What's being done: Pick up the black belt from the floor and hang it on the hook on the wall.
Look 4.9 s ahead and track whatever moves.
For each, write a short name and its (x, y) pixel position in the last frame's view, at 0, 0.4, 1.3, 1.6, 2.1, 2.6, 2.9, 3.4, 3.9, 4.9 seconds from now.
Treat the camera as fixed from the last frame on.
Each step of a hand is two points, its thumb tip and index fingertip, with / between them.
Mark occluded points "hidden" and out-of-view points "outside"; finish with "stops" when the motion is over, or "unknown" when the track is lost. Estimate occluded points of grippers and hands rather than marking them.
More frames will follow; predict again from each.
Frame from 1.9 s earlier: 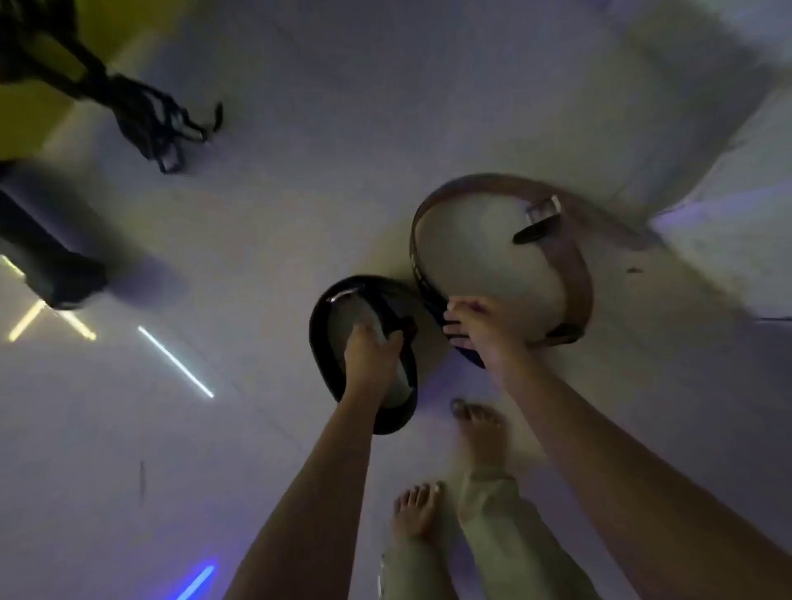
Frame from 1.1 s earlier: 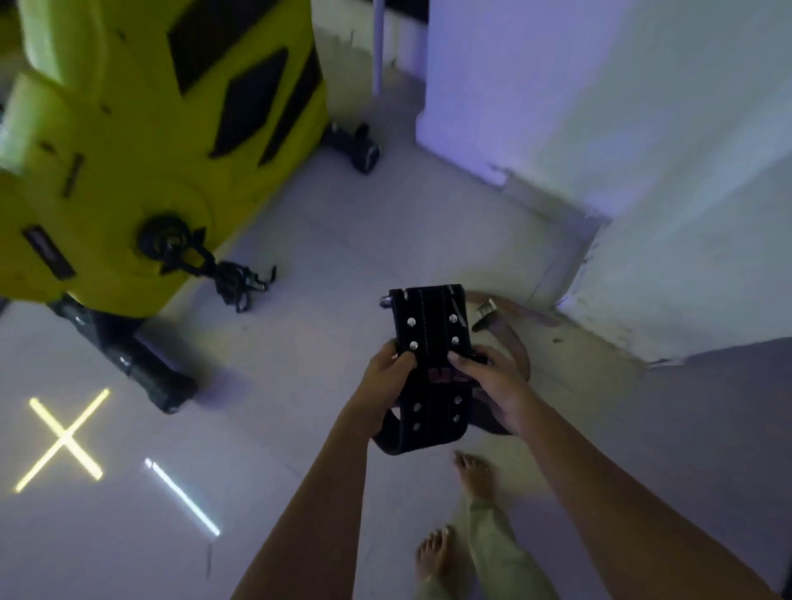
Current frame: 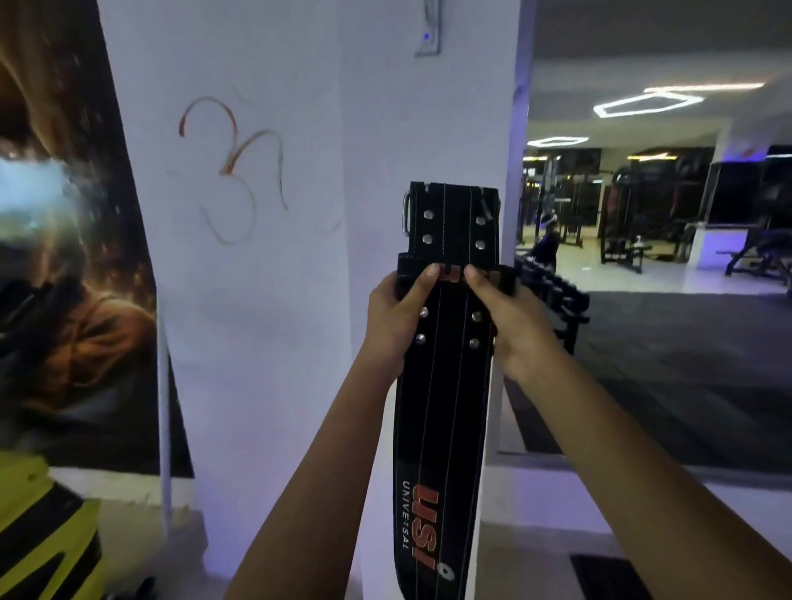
black USI weightlifting belt: (441, 414) (470, 339) (446, 317) (444, 326) (457, 328) (461, 320) (457, 290) (461, 277) (449, 286) (400, 301)
left hand: (434, 267)/(439, 274) (467, 251)/(473, 246) (456, 325)/(463, 320) (456, 319)/(463, 309) (456, 152)/(477, 170) (444, 146)/(461, 151) (435, 105)/(455, 106) (434, 97)/(453, 97) (430, 110)/(443, 112) (399, 204)/(418, 182)
right hand: (460, 266)/(459, 275) (504, 177)/(502, 188) (474, 178)/(483, 161) (475, 180)/(481, 164) (487, 193)/(489, 177) (476, 303)/(480, 279) (462, 338)/(468, 315) (471, 305)/(478, 283) (478, 220)/(486, 212) (477, 58)/(457, 77)

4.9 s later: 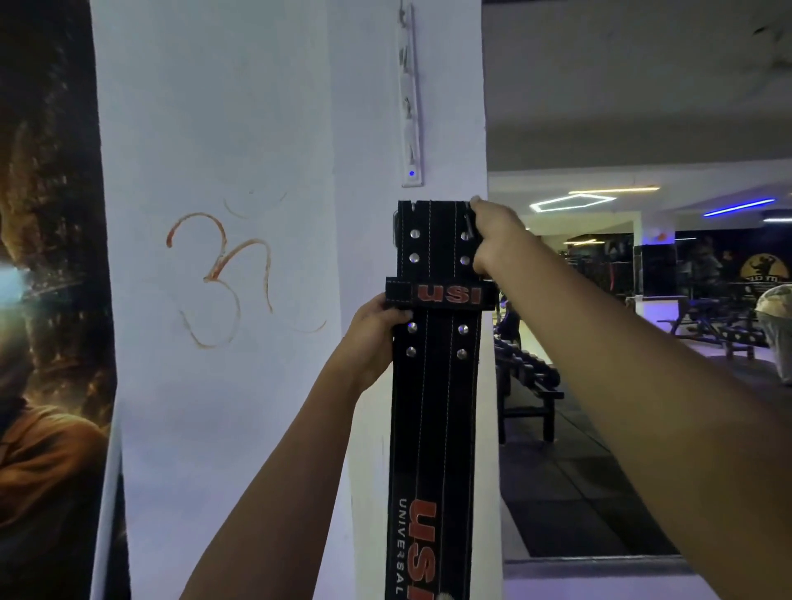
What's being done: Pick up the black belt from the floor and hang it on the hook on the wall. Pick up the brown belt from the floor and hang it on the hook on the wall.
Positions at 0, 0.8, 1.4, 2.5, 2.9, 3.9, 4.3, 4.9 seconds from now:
black USI weightlifting belt: (433, 427) (390, 329) (413, 290) (415, 381) stops
left hand: (407, 319)/(425, 300) (360, 173)/(388, 177) (380, 168)/(398, 178) (389, 336)/(382, 329) (331, 505)/(340, 496) outside outside outside
right hand: (467, 198)/(450, 211) (436, 149)/(426, 163) (440, 161)/(436, 176) (428, 331)/(433, 334) (413, 486)/(419, 475) outside outside outside

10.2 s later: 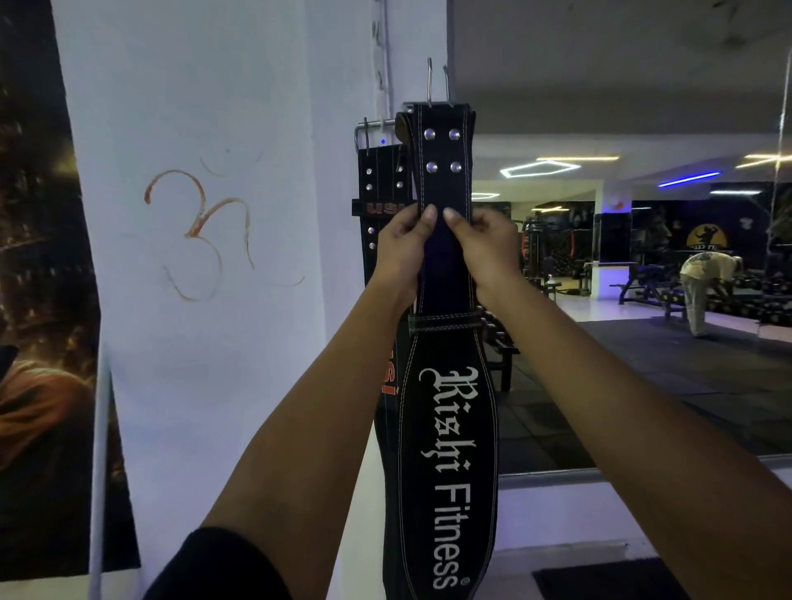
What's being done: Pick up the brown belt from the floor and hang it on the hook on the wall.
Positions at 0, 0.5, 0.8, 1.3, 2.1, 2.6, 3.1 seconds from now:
brown-lined Rishi Fitness belt: (445, 371) (431, 405) (421, 399) (403, 357) (394, 226) (392, 234) (390, 259)
left hand: (433, 213)/(438, 211) (400, 181)/(384, 184) (386, 185)/(392, 196) (379, 177)/(388, 185) (368, 72)/(371, 84) (370, 90)/(371, 99) (383, 187)/(370, 172)
right hand: (444, 211)/(444, 227) (422, 213)/(426, 200) (420, 182)/(424, 187) (422, 169)/(410, 177) (396, 67)/(399, 82) (394, 93)/(400, 96) (394, 166)/(397, 159)

